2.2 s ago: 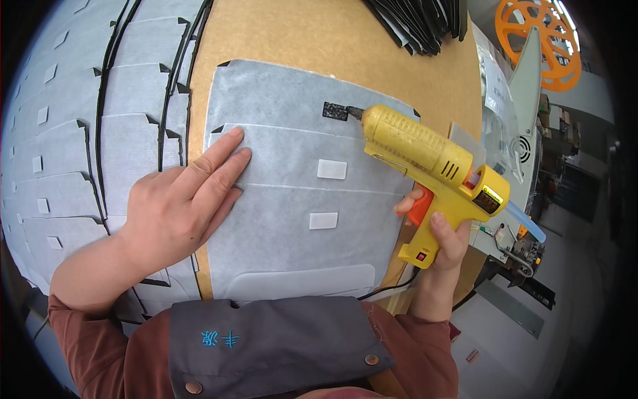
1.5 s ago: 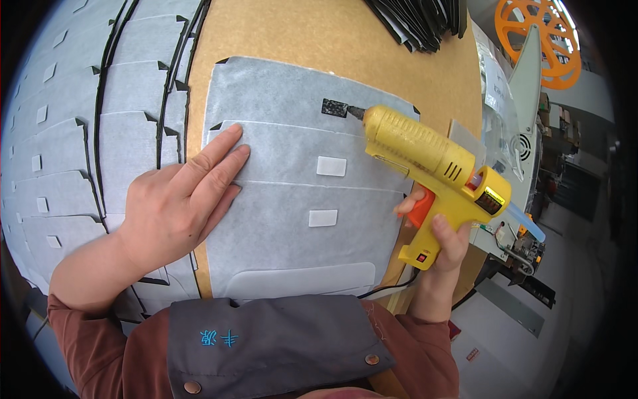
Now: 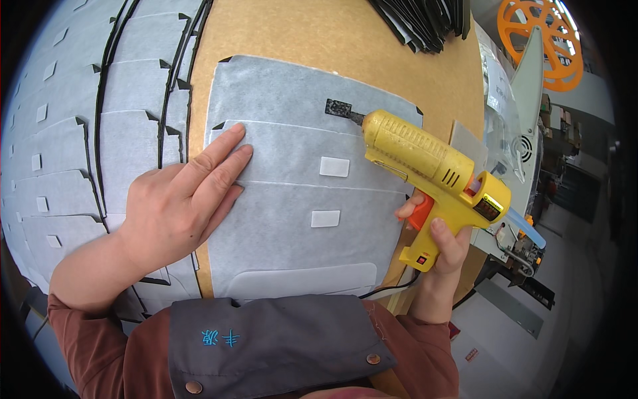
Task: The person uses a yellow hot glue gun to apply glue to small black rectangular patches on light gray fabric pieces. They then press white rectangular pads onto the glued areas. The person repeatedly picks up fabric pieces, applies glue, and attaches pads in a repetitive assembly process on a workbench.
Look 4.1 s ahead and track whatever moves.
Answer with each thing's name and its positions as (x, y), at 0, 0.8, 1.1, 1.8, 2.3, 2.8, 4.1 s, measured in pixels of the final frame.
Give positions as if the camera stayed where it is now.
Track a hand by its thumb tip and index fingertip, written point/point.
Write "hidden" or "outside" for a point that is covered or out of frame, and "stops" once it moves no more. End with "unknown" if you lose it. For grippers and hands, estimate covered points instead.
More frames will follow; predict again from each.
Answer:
yellow hot glue gun: (436, 175) (467, 187) (462, 189) stops
white rectangular pad: hidden hidden hidden (247, 258) (247, 258) (290, 283) (336, 108)
small bunch of white pads: hidden hidden (208, 245) (278, 310) hidden hidden hidden
right hand: (436, 221)/(429, 176) (472, 199)/(457, 189) (466, 197)/(447, 192) (376, 263)/(396, 247) (339, 268)/(349, 259) (301, 264)/(293, 262) (337, 101)/(347, 104)

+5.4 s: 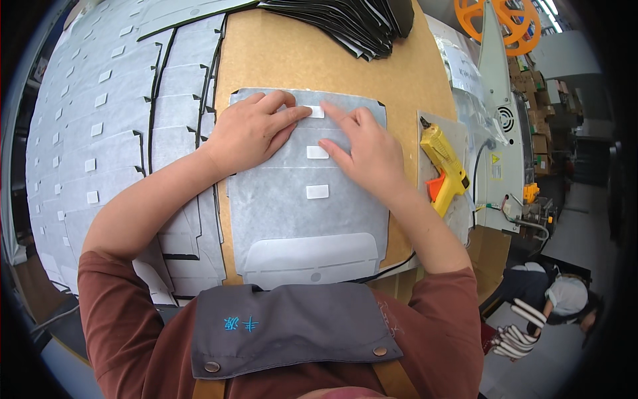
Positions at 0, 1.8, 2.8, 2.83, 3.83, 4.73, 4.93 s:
set of gray fabric panels with white pads: (309, 188) (309, 188) (306, 205) (305, 207) (151, 198) (61, 83) (61, 81)
left hand: (287, 126)/(305, 112) (227, 201)/(235, 194) (259, 200)/(244, 160) (264, 203)/(253, 165) (111, 164)/(110, 107) unknown
right hand: (325, 144)/(327, 110) (272, 93)/(286, 66) (321, 130)/(327, 117) (323, 131)/(328, 117) (299, 241)/(294, 223) (312, 237)/(306, 229) (317, 238)/(311, 230)

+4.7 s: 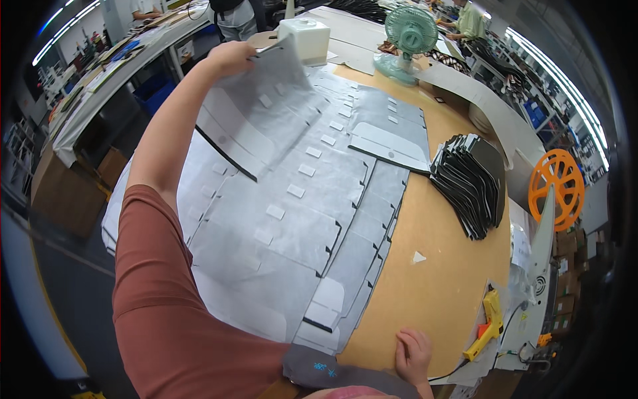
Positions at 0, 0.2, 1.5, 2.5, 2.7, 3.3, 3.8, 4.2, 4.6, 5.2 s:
set of gray fabric panels with white pads: (261, 110) (247, 102) (228, 95) stops
gray and dark fabric panel with black patch: hidden hidden hidden hidden hidden (500, 183) (503, 182) (511, 212) (457, 305) (478, 352)
gray and dark fabric panel with black patch: hidden hidden hidden hidden hidden hidden hidden hidden (407, 299) (413, 275)
left hand: (249, 67)/(253, 59) (232, 62)/(236, 55) (251, 101)/(246, 102) (488, 185)/(490, 179) (489, 180)/(488, 176) (489, 177)/(492, 171) (496, 165)/(493, 157) (494, 177)/(490, 169) (428, 290)/(430, 285) (491, 302)/(474, 292)
right hand: (400, 343)/(401, 337) (402, 345)/(403, 339) (399, 344)/(402, 337) (386, 346)/(391, 335) (385, 347)/(390, 338) (386, 347)/(390, 338) (387, 347)/(391, 338) (389, 345)/(393, 337) (400, 343)/(405, 342) (429, 363)/(464, 360)

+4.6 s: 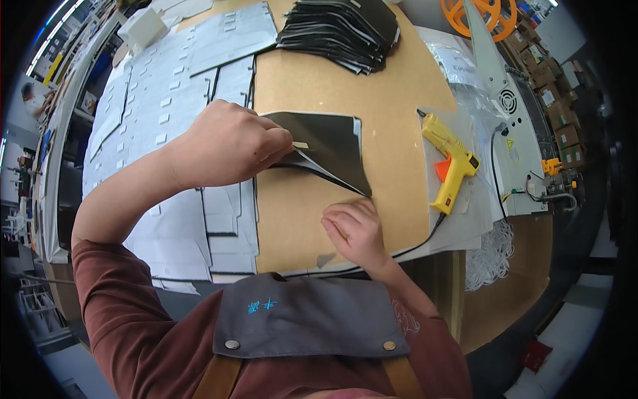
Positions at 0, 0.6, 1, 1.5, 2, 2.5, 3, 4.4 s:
gray and dark fabric panel with black patch: (319, 145) (277, 204) (288, 211) (291, 204) (284, 202) (282, 207) (288, 203) (278, 191)
gray and dark fabric panel with black patch: (319, 171) (302, 142) stops
stack of dark and gray fabric panels: (341, 32) (341, 32) (341, 32) (341, 32) (341, 32) (330, 29) (323, 27) (331, 28)
left hand: (275, 147)/(274, 140) (244, 108)/(234, 114) (281, 157)/(278, 156) (286, 154)/(281, 148) (260, 185)/(259, 179) (265, 185)/(265, 179) (263, 190)/(263, 186) (247, 109)/(251, 103)
right hand: (325, 222)/(329, 219) (353, 235)/(394, 217) (362, 203)/(378, 179) (347, 103)/(356, 82) (341, 8)/outside (347, 6)/(350, 1) (321, 31)/(318, 19) (356, 37)/(346, 21)

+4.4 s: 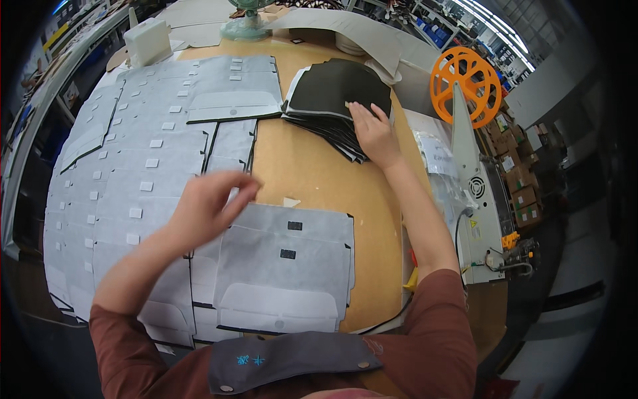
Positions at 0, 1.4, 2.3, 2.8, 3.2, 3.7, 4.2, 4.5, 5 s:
gray and dark fabric panel with black patch: (283, 281) (283, 281) (283, 281) (283, 281) (283, 281) (283, 281) (283, 281) (291, 268) (304, 238)
gray and dark fabric panel with black patch: (295, 224) (295, 224) (295, 224) (295, 224) (295, 224) (295, 224) (290, 214) (294, 219) (300, 199)
gray and dark fabric panel with black patch: (339, 92) (337, 102) (359, 106) (296, 292) (274, 293) (277, 294) (279, 295) (282, 297) (305, 279)
left hand: (252, 189)/(256, 183) (298, 99)/(287, 94) (267, 120)/(274, 133) (257, 306)/(251, 304) (222, 294)/(220, 280) (221, 285)/(215, 254) (253, 205)/(241, 192) (242, 218)/(229, 202) (253, 209)/(243, 174)
right hand: (355, 121)/(351, 104) (345, 66)/(348, 58) (411, 102)/(421, 92) (303, 352)/(298, 336) (330, 276)/(333, 254) (329, 258)/(336, 238) (328, 217)/(338, 208) (336, 253)/(351, 215) (345, 212)/(348, 190)

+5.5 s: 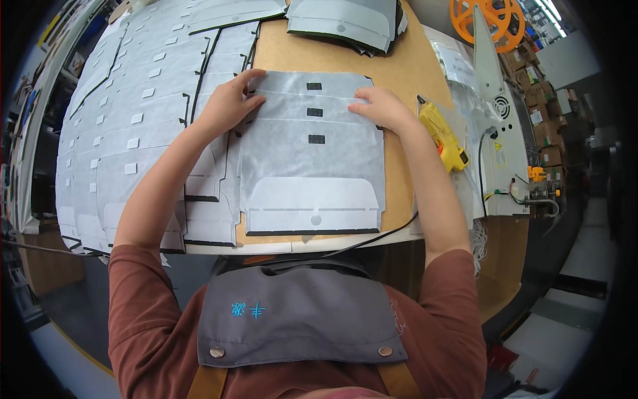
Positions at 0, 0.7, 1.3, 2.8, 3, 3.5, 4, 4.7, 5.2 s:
yellow hot glue gun: (446, 142) (446, 142) (438, 139) (385, 166) (382, 165) (378, 166) stops
left hand: (262, 99)/(261, 72) (279, 166)/(288, 147) (376, 223)/(387, 203) (282, 194)/(294, 175) (279, 193)/(290, 174) stops
right hand: (350, 107)/(356, 100) (376, 108)/(393, 98) (421, 150)/(427, 160) (390, 204)/(383, 167) (388, 204)/(381, 172) (385, 208)/(379, 175) (387, 208)/(381, 175) (384, 200)/(379, 171) (384, 199)/(379, 172)

